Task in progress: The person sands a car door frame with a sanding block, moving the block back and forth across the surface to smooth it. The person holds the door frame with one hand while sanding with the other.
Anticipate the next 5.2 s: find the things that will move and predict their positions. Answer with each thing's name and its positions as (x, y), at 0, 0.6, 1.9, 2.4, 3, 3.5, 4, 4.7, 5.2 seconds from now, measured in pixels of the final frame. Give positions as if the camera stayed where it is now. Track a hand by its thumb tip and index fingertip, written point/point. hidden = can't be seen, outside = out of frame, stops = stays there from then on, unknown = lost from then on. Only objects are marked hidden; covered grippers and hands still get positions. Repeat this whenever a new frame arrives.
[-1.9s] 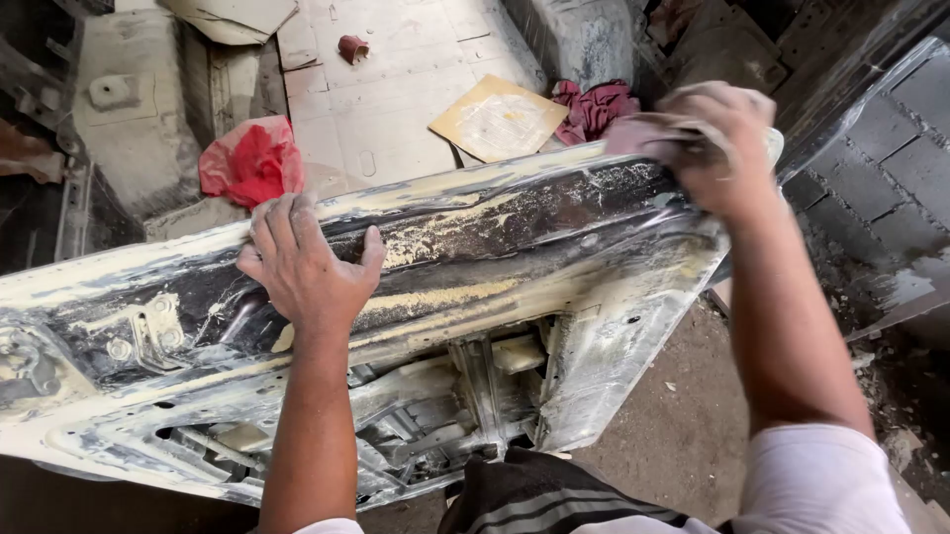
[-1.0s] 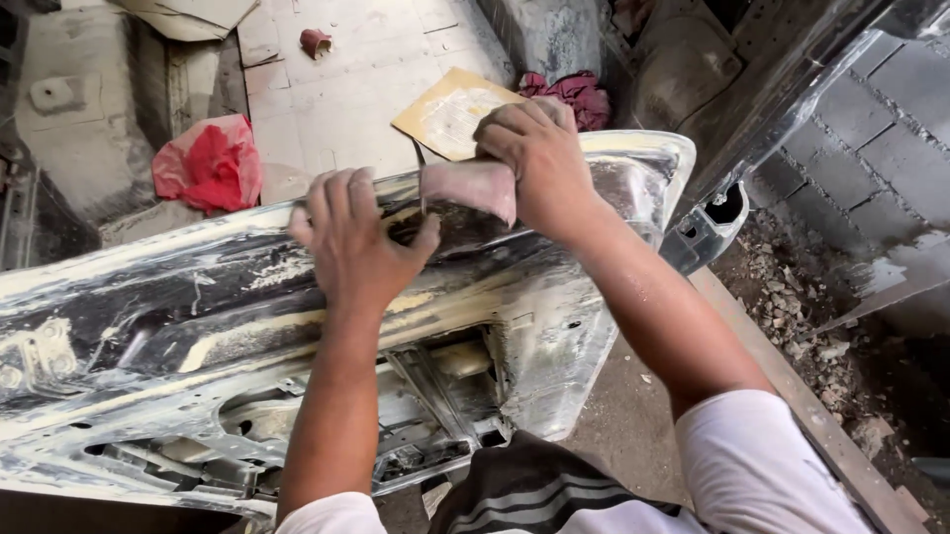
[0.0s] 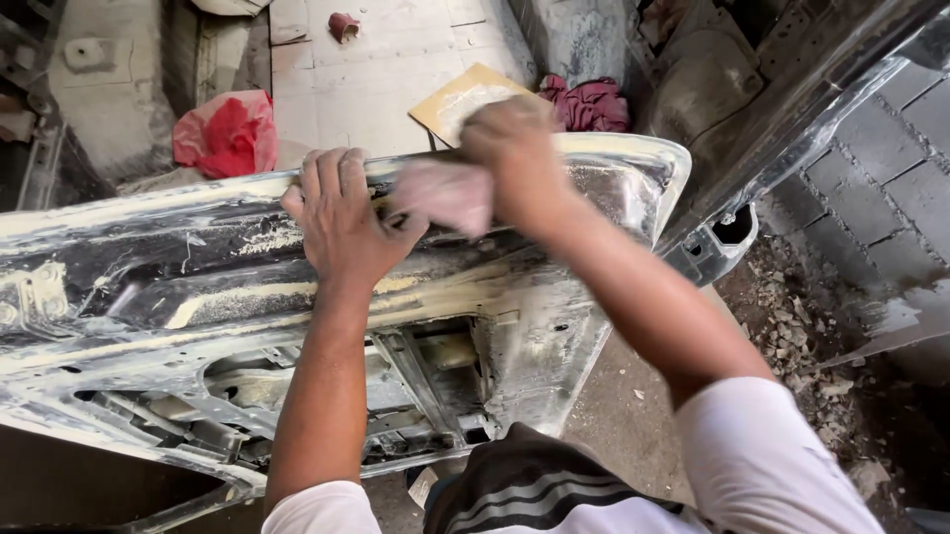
folded maroon sandpaper sheet: (445, 193) (469, 183) (467, 285) (420, 237) (464, 226) (486, 206) (463, 227) (255, 263) (168, 250)
left hand: (415, 202)/(359, 155) (424, 210)/(365, 157) (448, 243)/(437, 193) (398, 195)/(404, 191) (446, 191)/(460, 178) (462, 192)/(478, 167) (445, 194)/(457, 183) (227, 243)/(242, 222) (175, 248)/(177, 221)
right hand: (470, 161)/(480, 149) (466, 169)/(496, 156) (498, 209)/(489, 200) (536, 186)/(584, 134) (617, 177)/(638, 125) (649, 162)/(653, 122) (627, 166)/(639, 135) (451, 192)/(447, 138) (294, 229)/(302, 164)

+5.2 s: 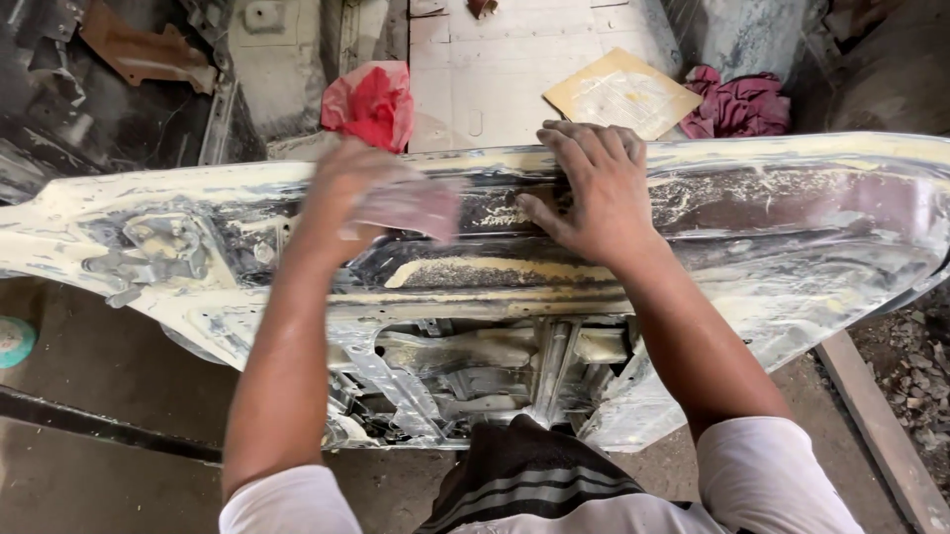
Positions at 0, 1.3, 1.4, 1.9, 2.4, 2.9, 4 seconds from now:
folded maroon sandpaper sheet: (404, 206) (458, 211) (491, 209) (504, 219) (502, 211) (509, 217) (347, 236)
left hand: (407, 204)/(418, 179) (442, 194)/(450, 173) (453, 187)/(471, 171) (459, 177)/(474, 178) (456, 174)/(475, 171) (467, 172)/(477, 167) (329, 194)/(337, 183)
right hand: (526, 198)/(551, 132) (505, 192)/(525, 137) (515, 188)/(524, 138) (500, 195)/(520, 140) (504, 181)/(501, 162) (515, 192)/(512, 161) (378, 185)/(364, 167)

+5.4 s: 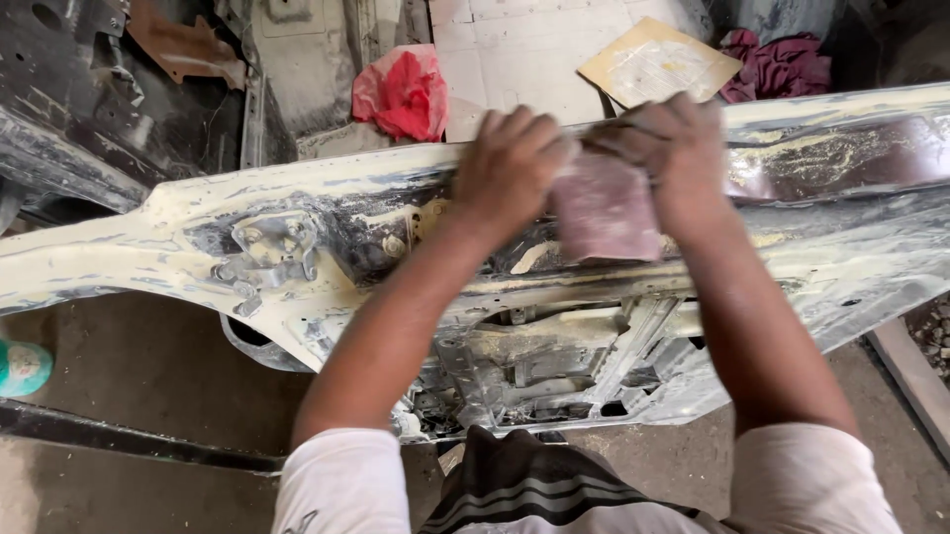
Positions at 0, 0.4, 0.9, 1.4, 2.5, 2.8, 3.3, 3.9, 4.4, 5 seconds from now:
folded maroon sandpaper sheet: (604, 203) (526, 222) (389, 250) (450, 133) (487, 96) (554, 90) (513, 97) (446, 102) (481, 96) (545, 84)
left hand: (547, 150)/(558, 147) (487, 168)/(498, 162) (370, 215)/(383, 200) (462, 167)/(435, 153) (502, 153)/(471, 129) (533, 148)/(506, 129) (517, 159)/(491, 136) (470, 167)/(447, 127) (491, 159)/(462, 129) (534, 150)/(495, 125)
right hand: (598, 143)/(593, 136) (530, 167)/(533, 154) (421, 203)/(420, 189) (541, 178)/(586, 119) (536, 188)/(608, 52) (536, 186)/(616, 49) stops

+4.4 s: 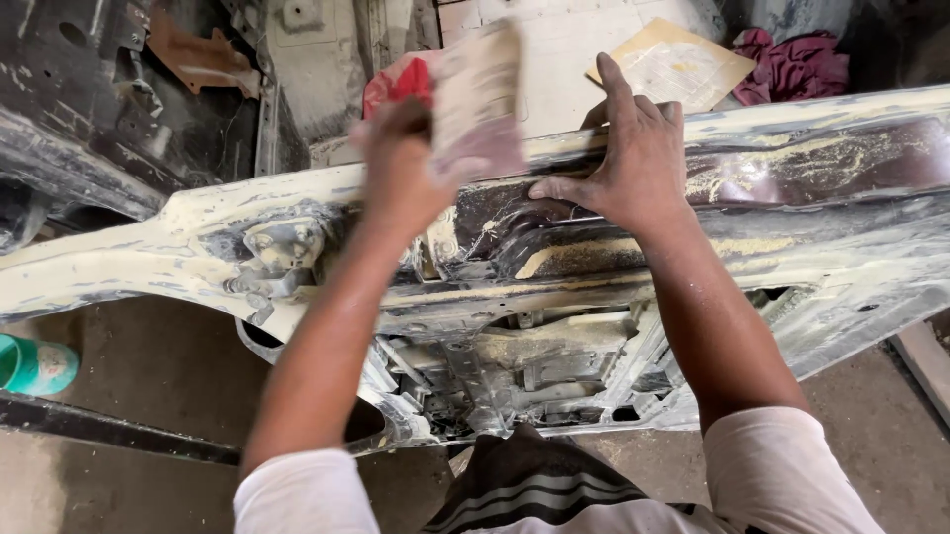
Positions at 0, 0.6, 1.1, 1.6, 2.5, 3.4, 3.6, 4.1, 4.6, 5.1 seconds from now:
folded maroon sandpaper sheet: (478, 107) (541, 94) (486, 101) (432, 115) (217, 162) (142, 192) (118, 204) (118, 211) (320, 174) (341, 170)
left hand: (488, 168)/(460, 139) (530, 159)/(492, 135) (498, 165)/(466, 139) (466, 173)/(440, 146) (281, 213)/(251, 177) (227, 213)/(207, 190) (202, 220)/(173, 195) (193, 231)/(175, 210) (293, 184)/(282, 173) (323, 194)/(307, 167)
right hand: (535, 198)/(614, 52) (536, 201)/(612, 56) (534, 201)/(612, 53) (534, 199)/(615, 53) (401, 273)/(407, 186) (343, 282)/(381, 202) (277, 281)/(263, 213) (357, 267)/(380, 197) (383, 246)/(406, 203) (362, 197)/(355, 157)

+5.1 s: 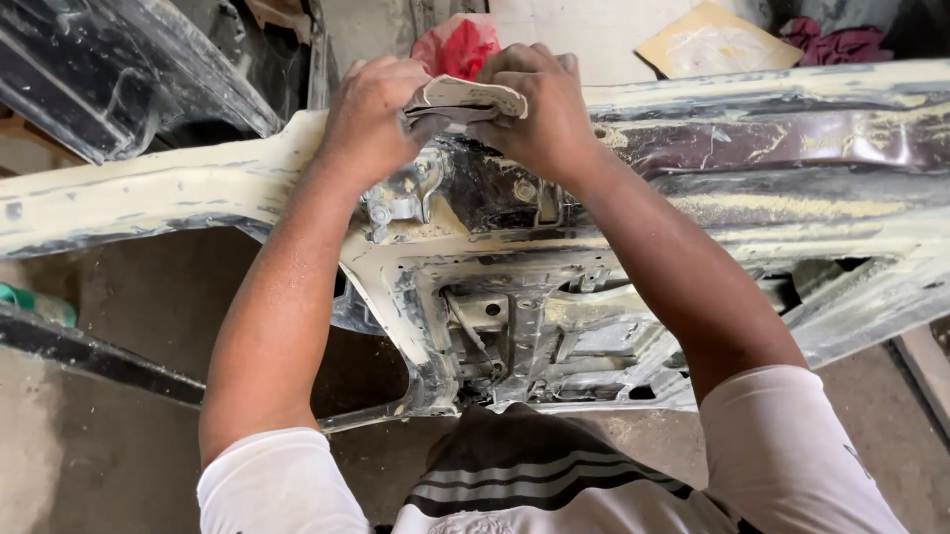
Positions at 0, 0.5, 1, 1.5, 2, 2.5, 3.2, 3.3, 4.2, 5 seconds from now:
folded maroon sandpaper sheet: (465, 104) (467, 137) (455, 158) (477, 154) (466, 151) (460, 132) (454, 157) (491, 156) (522, 154) (516, 154)
left hand: (442, 128)/(435, 96) (400, 140)/(407, 95) (392, 147)/(374, 69) (391, 139)/(401, 98) (391, 145)/(398, 123) (404, 148)/(357, 61) (384, 141)/(338, 53) (382, 139)/(337, 53) (349, 161)/(329, 51) (357, 169)/(333, 51)
right hand: (477, 135)/(480, 92) (457, 124)/(450, 103) (467, 114)/(449, 108) (458, 147)/(469, 117) (475, 156)/(477, 121) (463, 137)/(454, 116) (452, 143)/(460, 114) (476, 145)/(481, 114) (488, 150)/(496, 121) (494, 147)/(509, 126)

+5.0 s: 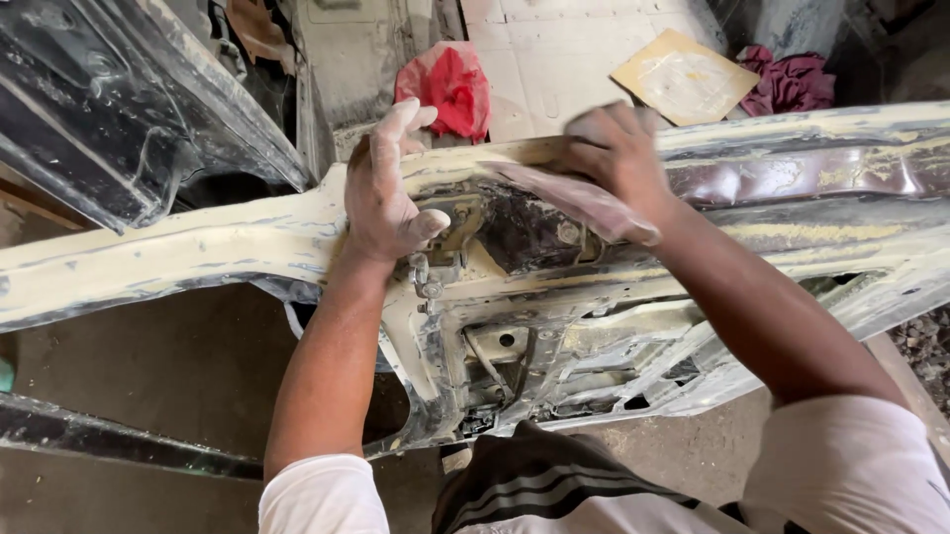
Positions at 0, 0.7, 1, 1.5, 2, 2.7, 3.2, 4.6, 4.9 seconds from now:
folded maroon sandpaper sheet: (570, 196) (514, 198) (522, 206) (497, 211) (513, 211) (642, 200) (633, 209) (602, 202) (521, 187)
right hand: (549, 188)/(563, 168) (512, 174)/(516, 159) (517, 186)/(529, 157) (512, 168)/(509, 156) (522, 164)/(519, 155) (593, 190)/(608, 158) (601, 178)/(614, 161) (552, 191)/(568, 160) (499, 183)/(514, 158)

